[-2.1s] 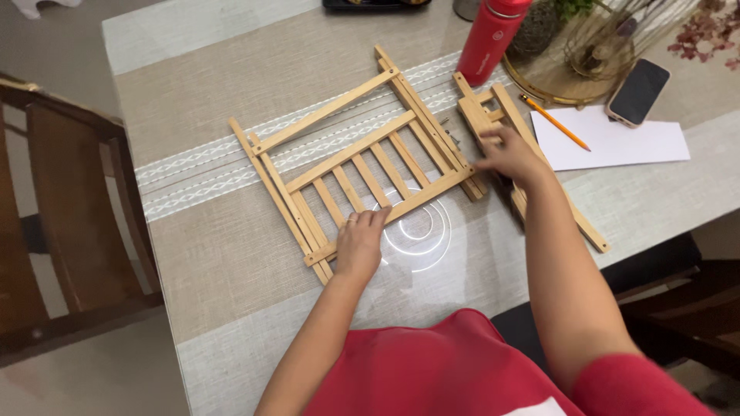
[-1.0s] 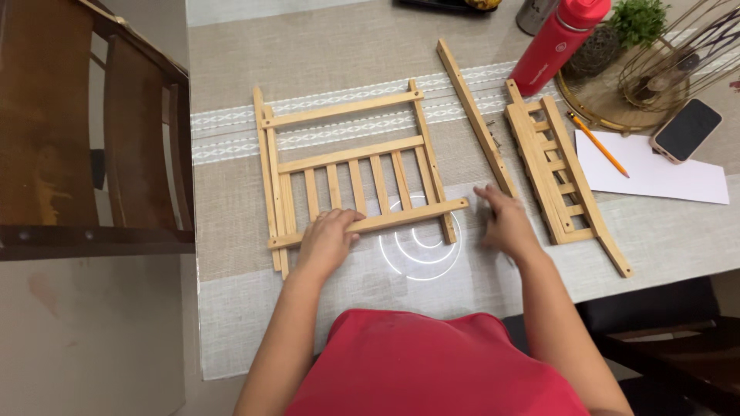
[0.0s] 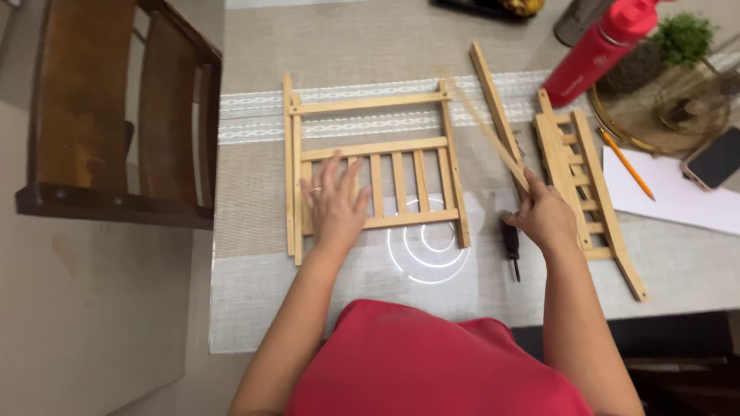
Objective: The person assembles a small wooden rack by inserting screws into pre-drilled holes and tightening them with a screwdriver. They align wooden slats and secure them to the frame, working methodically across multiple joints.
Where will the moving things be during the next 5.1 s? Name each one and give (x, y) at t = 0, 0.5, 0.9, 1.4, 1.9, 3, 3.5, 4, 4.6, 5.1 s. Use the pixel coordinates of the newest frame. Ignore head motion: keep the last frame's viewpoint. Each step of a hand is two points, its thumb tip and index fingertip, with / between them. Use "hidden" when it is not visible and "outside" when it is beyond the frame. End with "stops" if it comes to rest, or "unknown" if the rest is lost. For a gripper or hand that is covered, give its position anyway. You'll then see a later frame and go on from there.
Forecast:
wooden slatted rack frame: (375, 179) (380, 183) (381, 194) (389, 189) (378, 191) (372, 191) (371, 192) (330, 188) (335, 191) (349, 164)
thick wooden leg bar: (289, 164) (296, 161) (296, 187) (308, 159) (440, 118) (473, 136) (469, 142) stops
black-handled screwdriver: (510, 240) (510, 240) (510, 240) (510, 240) (510, 240) (510, 240) (524, 224) (518, 232) (493, 214) (451, 190)
left hand: (370, 193)/(361, 163) (318, 212)/(294, 184) (317, 225)/(297, 204) (316, 185)/(326, 184) (430, 214)/(423, 192) (386, 239)/(387, 232) (377, 244)/(383, 231) (314, 224)/(286, 227) (298, 201)/(271, 190) (309, 148)/(301, 122)
right hand: (515, 209)/(527, 169) (498, 193)/(509, 158) (488, 197)/(498, 170) (447, 200)/(446, 181) (464, 203)/(479, 168) (488, 186)/(499, 159) (511, 229)/(521, 197) (513, 223)/(524, 192) (492, 212)/(495, 183) (472, 200)/(475, 180)

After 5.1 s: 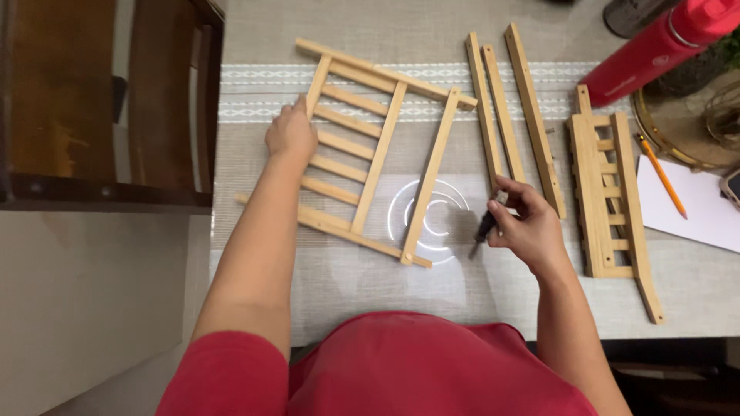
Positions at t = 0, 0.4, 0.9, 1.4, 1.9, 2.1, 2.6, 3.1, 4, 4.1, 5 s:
wooden slatted rack frame: (353, 148) (348, 140) (346, 147) (343, 153) (342, 156) (344, 156) (342, 173) (342, 173) (342, 173) (342, 173) (339, 159)
black-handled screwdriver: (487, 223) (458, 221) (416, 281) (386, 357) (397, 377) (402, 377) (407, 376) (404, 374) (432, 387) (429, 374) (428, 358)
left hand: (309, 127)/(300, 96) (376, 194)/(381, 182) (402, 265)/(407, 241) (400, 265)/(409, 242) (402, 266)/(410, 242) (403, 266)/(410, 241) (420, 272)/(427, 223) (429, 281)/(452, 252) (423, 269)/(435, 250) (421, 264)/(430, 250) (426, 248)/(421, 229)
right hand: (490, 206)/(495, 183) (474, 217)/(484, 196) (437, 236)/(443, 221) (406, 268)/(417, 253) (419, 277)/(415, 261) (414, 263)/(420, 241) (416, 292)/(403, 260) (569, 278)/(573, 233) (418, 286)/(428, 273) (415, 273)/(432, 272) (427, 256)/(424, 241)

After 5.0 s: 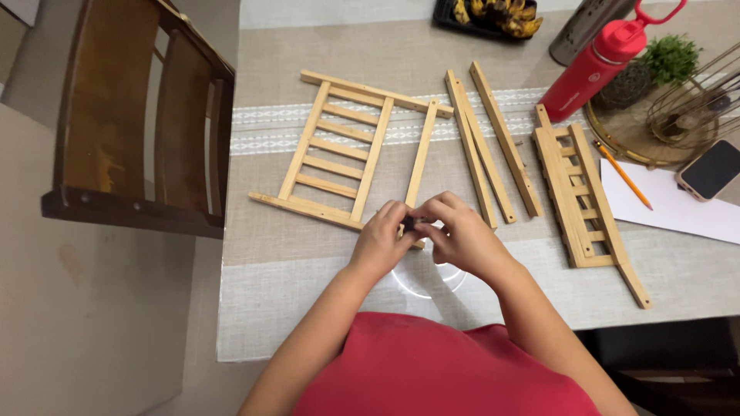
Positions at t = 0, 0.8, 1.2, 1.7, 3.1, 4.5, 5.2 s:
wooden slatted rack frame: (339, 151) (345, 154) (348, 147) (339, 141) (346, 136) (337, 153) (333, 163)

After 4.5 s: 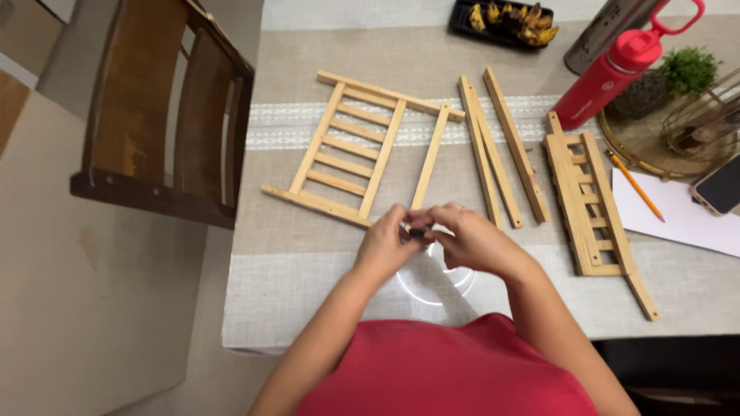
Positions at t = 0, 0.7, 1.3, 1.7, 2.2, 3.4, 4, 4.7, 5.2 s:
wooden slatted rack frame: (350, 150) (346, 160) (346, 157) (345, 154) (341, 157) (347, 152) (338, 158) (325, 170) (325, 170)
black-handled screwdriver: (417, 232) (412, 222) (412, 221) (413, 221) (407, 223) (413, 226) (420, 223) (404, 220) (411, 219)
left hand: (428, 241)/(413, 222) (420, 240)/(424, 215) (418, 231)/(421, 210) (421, 227)/(409, 214) (412, 233)/(405, 216) (407, 236)/(406, 216) (377, 239)/(373, 228) (413, 232)/(412, 204) (417, 232)/(419, 205)
right hand: (433, 239)/(418, 228) (416, 223)/(416, 216) (416, 227)/(414, 216) (415, 224)/(414, 214) (407, 225)/(409, 208) (412, 225)/(418, 218) (416, 225)/(421, 217) (418, 224)/(413, 215) (423, 225)/(421, 216)

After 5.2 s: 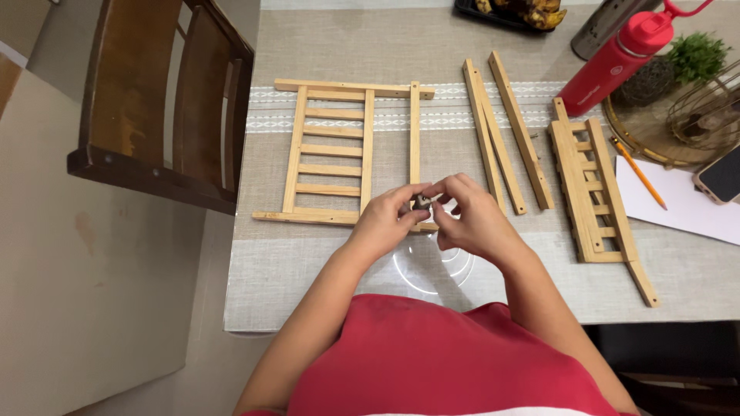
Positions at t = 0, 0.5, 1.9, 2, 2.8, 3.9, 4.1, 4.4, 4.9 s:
left hand: (426, 216)/(429, 189) (426, 214)/(425, 192) (432, 219)/(425, 196) (431, 218)/(426, 193) (429, 218)/(424, 199) (418, 230)/(414, 209) (418, 231)/(414, 209) (418, 228)/(414, 207) (424, 225)/(419, 197)
right hand: (433, 208)/(431, 200) (426, 207)/(424, 197) (433, 212)/(425, 198) (433, 213)/(423, 197) (427, 215)/(422, 202) (428, 207)/(427, 196) (420, 199)/(424, 188) (423, 205)/(428, 192) (433, 211)/(423, 199)

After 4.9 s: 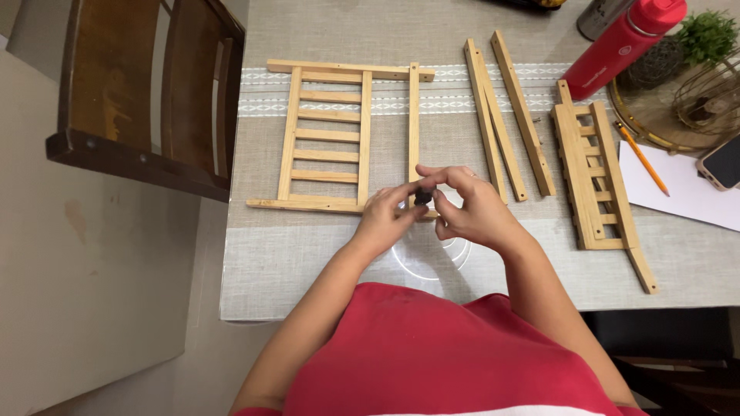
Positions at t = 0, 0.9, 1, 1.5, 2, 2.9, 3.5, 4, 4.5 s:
right hand: (434, 197)/(425, 185) (435, 193)/(424, 181) (438, 197)/(426, 182) (421, 196)/(417, 180) (419, 198)/(429, 181) (425, 191)/(431, 184) (438, 201)/(420, 184) (427, 194)/(429, 171) (426, 190)/(428, 173)

